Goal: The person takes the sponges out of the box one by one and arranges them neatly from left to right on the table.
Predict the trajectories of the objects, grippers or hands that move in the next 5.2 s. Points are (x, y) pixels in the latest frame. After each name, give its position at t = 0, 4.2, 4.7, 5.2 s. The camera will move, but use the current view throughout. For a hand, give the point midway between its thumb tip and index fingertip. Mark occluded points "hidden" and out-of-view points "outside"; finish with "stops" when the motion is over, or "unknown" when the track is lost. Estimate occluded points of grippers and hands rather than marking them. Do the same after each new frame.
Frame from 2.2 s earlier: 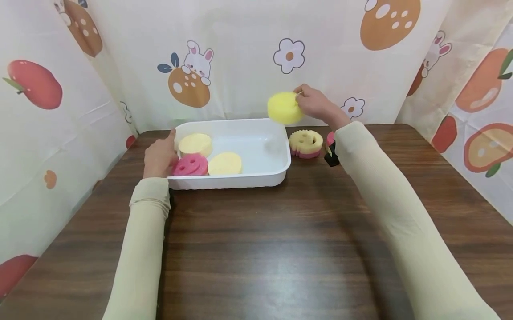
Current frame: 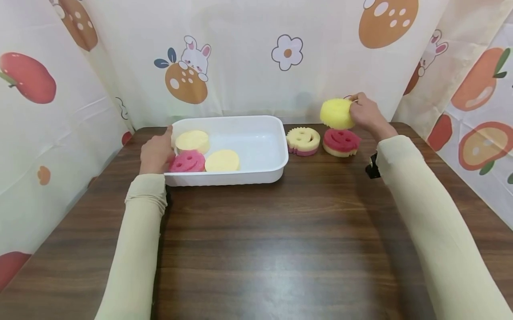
bright yellow scalloped sponge: (337, 114) hidden (376, 143) (378, 144)

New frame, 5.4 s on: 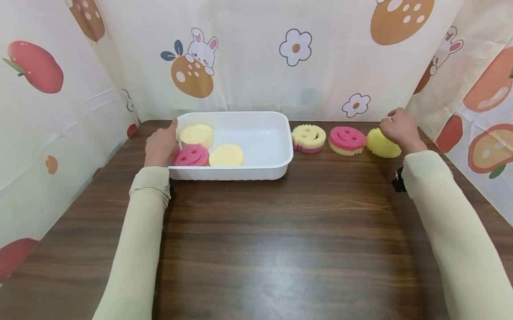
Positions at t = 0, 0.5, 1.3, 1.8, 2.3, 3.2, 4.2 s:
right hand: (393, 115) (377, 111) (344, 110) (327, 112) (317, 111) (284, 115) (256, 128)

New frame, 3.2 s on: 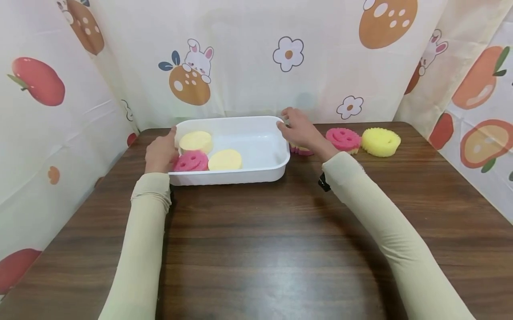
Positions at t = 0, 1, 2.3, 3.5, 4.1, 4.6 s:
right hand: (279, 118) (253, 132) (236, 141) (230, 150) stops

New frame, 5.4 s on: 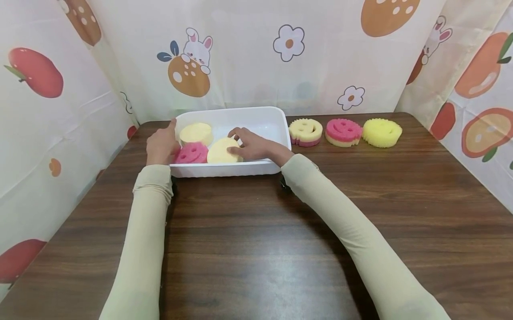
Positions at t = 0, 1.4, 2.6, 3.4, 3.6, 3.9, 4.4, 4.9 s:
pale yellow smooth round sponge: (224, 151) (229, 148) (241, 143) (254, 134) (259, 132) (266, 130) (277, 127) (290, 130)
right hand: (228, 144) (234, 135) (248, 126) (263, 117) (268, 115) (275, 111) (286, 109) (300, 111)

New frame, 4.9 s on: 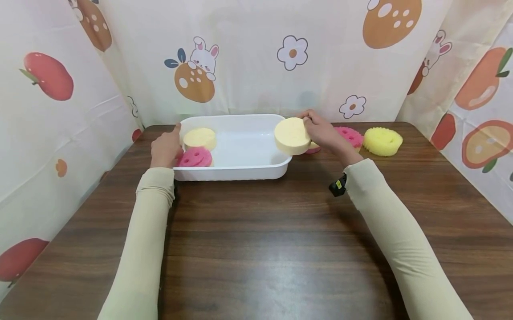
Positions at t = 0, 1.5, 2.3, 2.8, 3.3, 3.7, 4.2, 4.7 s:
pale yellow smooth round sponge: (293, 136) (314, 149) (311, 160) (308, 162) stops
right hand: (302, 118) (323, 131) (320, 142) (317, 145) (314, 146) (316, 147) (317, 142) (317, 136)

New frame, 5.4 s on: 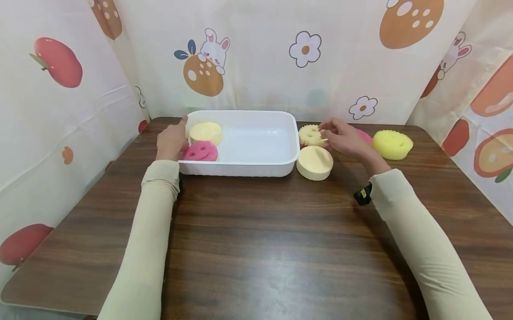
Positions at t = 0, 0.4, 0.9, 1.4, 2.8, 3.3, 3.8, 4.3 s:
right hand: (321, 130) (315, 125) (306, 117) (293, 109) (265, 106) (262, 99) (255, 96) (249, 93)

